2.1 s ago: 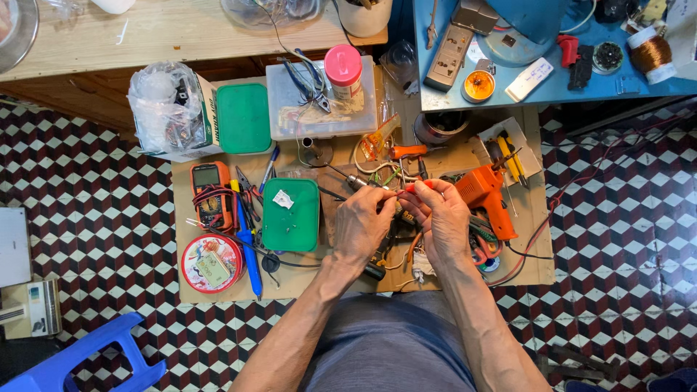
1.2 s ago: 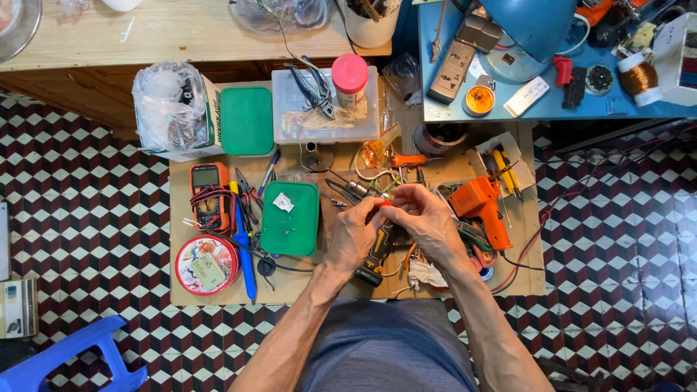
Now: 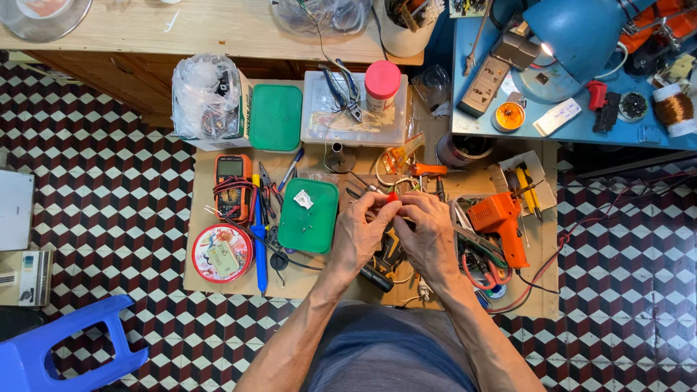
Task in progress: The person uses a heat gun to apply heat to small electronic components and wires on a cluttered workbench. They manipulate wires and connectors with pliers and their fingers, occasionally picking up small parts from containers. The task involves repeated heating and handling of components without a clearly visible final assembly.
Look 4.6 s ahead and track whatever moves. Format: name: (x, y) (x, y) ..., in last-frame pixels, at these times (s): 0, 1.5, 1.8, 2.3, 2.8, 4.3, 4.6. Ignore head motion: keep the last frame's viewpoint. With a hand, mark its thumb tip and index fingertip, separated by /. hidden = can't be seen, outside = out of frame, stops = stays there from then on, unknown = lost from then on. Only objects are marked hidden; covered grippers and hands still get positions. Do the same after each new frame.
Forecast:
red alligator clip test lead: (393, 198) (294, 201) stops
green-handled utility knife: (484, 247) (484, 247) (484, 247) (500, 247) (523, 247) (537, 190) (536, 192)
small metal clip: hidden hidden (373, 215) (429, 189) (481, 131) (472, 135) (472, 136)
left hand: (396, 205)/(390, 202) (301, 206)/(289, 194) (366, 219)/(368, 215) (422, 191)/(425, 187) (473, 136)/(473, 131) (458, 137)/(464, 133) (449, 138)/(466, 132)
right hand: (394, 216)/(397, 212) (346, 216)/(350, 211) (368, 229)/(375, 225) (468, 257)/(469, 241) (539, 194)/(524, 183) (490, 147)/(489, 138) (487, 148)/(485, 138)

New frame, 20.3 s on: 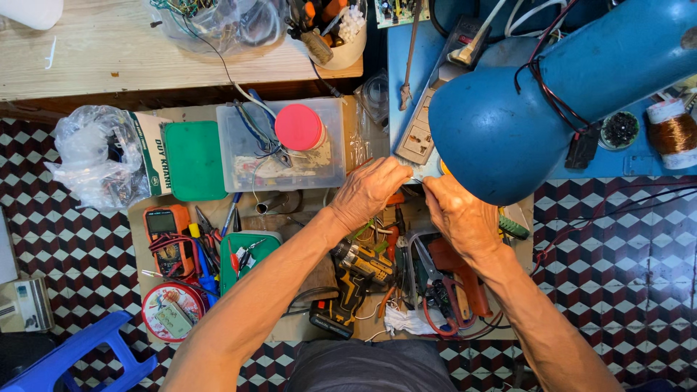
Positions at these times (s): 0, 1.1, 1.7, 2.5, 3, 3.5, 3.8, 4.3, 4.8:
green-handled utility knife: (509, 225) (496, 234) (403, 249) stops
orange soldering gun: (448, 257) hidden (476, 244) (584, 329) (570, 236) (527, 208) (527, 213) (534, 278) (560, 345)
small metal clip: (415, 179) (414, 173) (416, 164) (419, 152) (412, 152) stops
left hand: (399, 182)/(408, 174) (406, 178)/(410, 169) (414, 169)/(420, 161) (414, 164)/(415, 156) (380, 181)/(378, 165) (311, 265)/(311, 254) (297, 263)/(298, 252) (290, 286)/(292, 292) (328, 272)/(327, 269)
right hand: (429, 191)/(427, 185) (433, 183)/(433, 173) (462, 268)/(479, 252) (531, 333)/(559, 289) (508, 228)/(510, 223) (481, 211)/(482, 212) (486, 215)/(493, 207) (507, 264)/(512, 250) (505, 312)/(517, 299)

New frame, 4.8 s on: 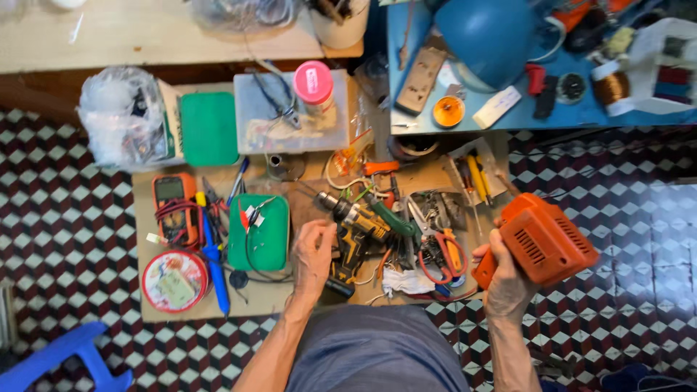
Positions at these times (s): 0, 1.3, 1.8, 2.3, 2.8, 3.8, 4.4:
orange soldering gun: (543, 240) (611, 273) (647, 275) (658, 265) (580, 207) (519, 188) (522, 185)
small round tin of solder bits: (571, 88) (571, 88) (571, 88) (598, 102) (444, 141) (434, 135) (436, 137)
left hand: (330, 226)/(328, 226) (578, 136)/(601, 114) (600, 93)/(594, 68) (616, 105)/(623, 73) (469, 147)/(448, 115) (450, 145)/(435, 107) (453, 147)/(437, 110)
right hand: (494, 238)/(503, 227) (568, 262)/(576, 253) (601, 264)/(601, 255) (614, 250)/(617, 240) (529, 222)/(524, 216) (472, 227)/(472, 205) (479, 215)/(477, 200)

